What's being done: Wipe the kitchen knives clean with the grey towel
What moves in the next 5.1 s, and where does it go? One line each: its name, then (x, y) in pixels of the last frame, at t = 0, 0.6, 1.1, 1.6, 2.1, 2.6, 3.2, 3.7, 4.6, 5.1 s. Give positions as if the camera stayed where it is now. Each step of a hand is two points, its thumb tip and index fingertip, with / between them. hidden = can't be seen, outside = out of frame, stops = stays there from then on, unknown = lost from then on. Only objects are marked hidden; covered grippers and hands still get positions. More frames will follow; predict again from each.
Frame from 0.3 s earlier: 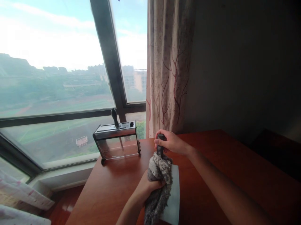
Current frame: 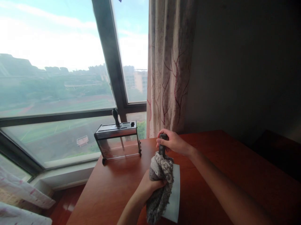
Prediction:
grey towel: (161, 184) (162, 186) (156, 181) (137, 173) (137, 171) (142, 173) (147, 174) (148, 172) (156, 173) (151, 171)
cleaver with black handle: (172, 174) (173, 168) (167, 170) (146, 160) (145, 159) (151, 159) (157, 162) (157, 159) (162, 116) (154, 107)
steel and clear knife holder: (119, 142) (119, 142) (119, 142) (118, 142) (117, 142) (138, 140) (159, 138) stops
left hand: (167, 183)/(165, 166) (168, 186)/(168, 171) (162, 177)/(159, 162) (141, 166)/(142, 159) (140, 164)/(139, 156) (146, 167)/(145, 158) (152, 169)/(149, 161) (153, 167)/(150, 161) (160, 170)/(157, 162) (153, 163)/(151, 159)
right hand: (157, 141)/(158, 138) (161, 134)/(163, 133) (149, 138)/(150, 137) (134, 126)/(137, 121) (133, 127)/(133, 128) (151, 132)/(151, 127) (172, 130)/(171, 126) (169, 122)/(168, 122) (156, 89)/(159, 80) (146, 83)/(147, 72)

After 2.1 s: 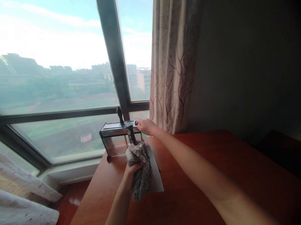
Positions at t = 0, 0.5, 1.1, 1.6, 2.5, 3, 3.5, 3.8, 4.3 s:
grey towel: (140, 169) (145, 170) (150, 171) (151, 170) (160, 171) (155, 169) stops
cleaver with black handle: (149, 157) (154, 158) (160, 160) (160, 157) (165, 115) (157, 106) (155, 122) (155, 129) (155, 133)
steel and clear knife holder: (121, 140) (141, 138) (163, 136) stops
left hand: (144, 162)/(143, 154) (149, 165)/(148, 156) (155, 167)/(152, 159) (156, 165)/(153, 159) (163, 168)/(160, 161) (156, 161)/(154, 157) stops
right hand: (137, 126)/(137, 126) (154, 130)/(155, 126) (175, 129)/(174, 125) (172, 121)/(171, 121) (160, 87)/(164, 78) (150, 81)/(151, 70) (148, 103)/(150, 94) (149, 111)/(151, 103) (149, 116)/(151, 109)

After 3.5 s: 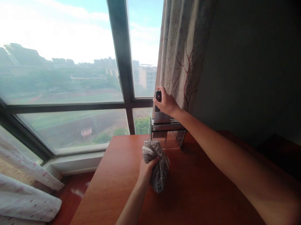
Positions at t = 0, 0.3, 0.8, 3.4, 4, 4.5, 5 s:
grey towel: (158, 164) (157, 164) (157, 164) hidden (132, 156) (126, 159) (131, 156)
cleaver with black handle: (160, 119) (160, 126) (159, 129) (157, 127) stops
honing steel with black handle: (126, 119) (126, 119) (126, 119) (167, 133) (148, 162) (138, 169) (147, 161)
right hand: (154, 99)/(156, 90) (154, 107)/(156, 99) (154, 113)/(156, 105) (183, 134)/(192, 128) (158, 160)/(159, 168) (148, 176)/(146, 170) (158, 162)/(155, 163)

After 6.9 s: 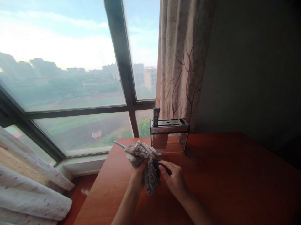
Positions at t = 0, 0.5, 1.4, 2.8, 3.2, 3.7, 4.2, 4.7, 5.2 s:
grey towel: (146, 162) (148, 162) (148, 162) (146, 163) (144, 162) (130, 158) (139, 160) (144, 162) (132, 159)
honing steel with black handle: (147, 158) (148, 156) (147, 157) (147, 158) (147, 158) (151, 159) (154, 159) (149, 159) (150, 158)
left hand: (148, 160)/(148, 157) (152, 161)/(149, 157) (150, 158)/(147, 155) (148, 159)/(147, 158) (146, 157)/(144, 154) (131, 153)/(129, 151) (140, 155)/(138, 153) (147, 158)/(142, 154) (133, 153)/(132, 151)
right hand: (161, 166)/(158, 164) (159, 168)/(156, 164) (158, 170)/(156, 166) (160, 165)/(157, 167) (161, 170)/(157, 162) (166, 166)/(164, 162) (166, 164)/(166, 164) (163, 164)/(162, 165) (167, 166)/(165, 160)

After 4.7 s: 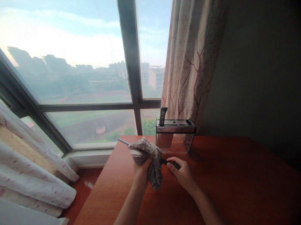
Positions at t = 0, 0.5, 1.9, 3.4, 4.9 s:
grey towel: (149, 159) (137, 156) (137, 155) (142, 156) (144, 157)
left hand: (152, 156)/(147, 152) (139, 150)/(137, 149) (139, 150)/(136, 148) (142, 151)/(139, 149) (144, 151)/(142, 149)
right hand: (168, 163)/(166, 164) (172, 165)/(170, 159) (182, 154)/(176, 157) (172, 164)/(171, 159) (175, 162)/(174, 160)

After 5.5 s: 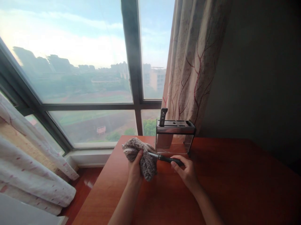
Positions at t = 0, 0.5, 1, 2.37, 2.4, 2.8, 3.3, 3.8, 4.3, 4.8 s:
grey towel: (142, 157) (139, 156) (148, 159) (140, 156) (139, 156) (136, 156) (142, 161) (144, 163) (146, 167) (144, 161)
honing steel with black handle: (156, 156) (155, 155) (154, 156) (157, 156) (157, 156) (166, 153) (171, 154) (174, 153) (177, 157) (175, 152)
left hand: (142, 151)/(141, 149) (138, 150)/(136, 148) (147, 152)/(146, 150) (141, 150)/(139, 148) (140, 150)/(137, 148) (138, 151)/(136, 150) (145, 154)/(144, 152) (146, 156)/(145, 152) (144, 158)/(149, 159) (145, 153)/(144, 155)
right hand: (172, 162)/(171, 160) (173, 162)/(172, 156) (167, 165)/(165, 159) (171, 163)/(170, 159) (173, 163)/(171, 159) (186, 155)/(186, 150) (195, 149)/(193, 150) (197, 150)/(196, 145) (195, 150)/(192, 153) (197, 150)/(198, 144)

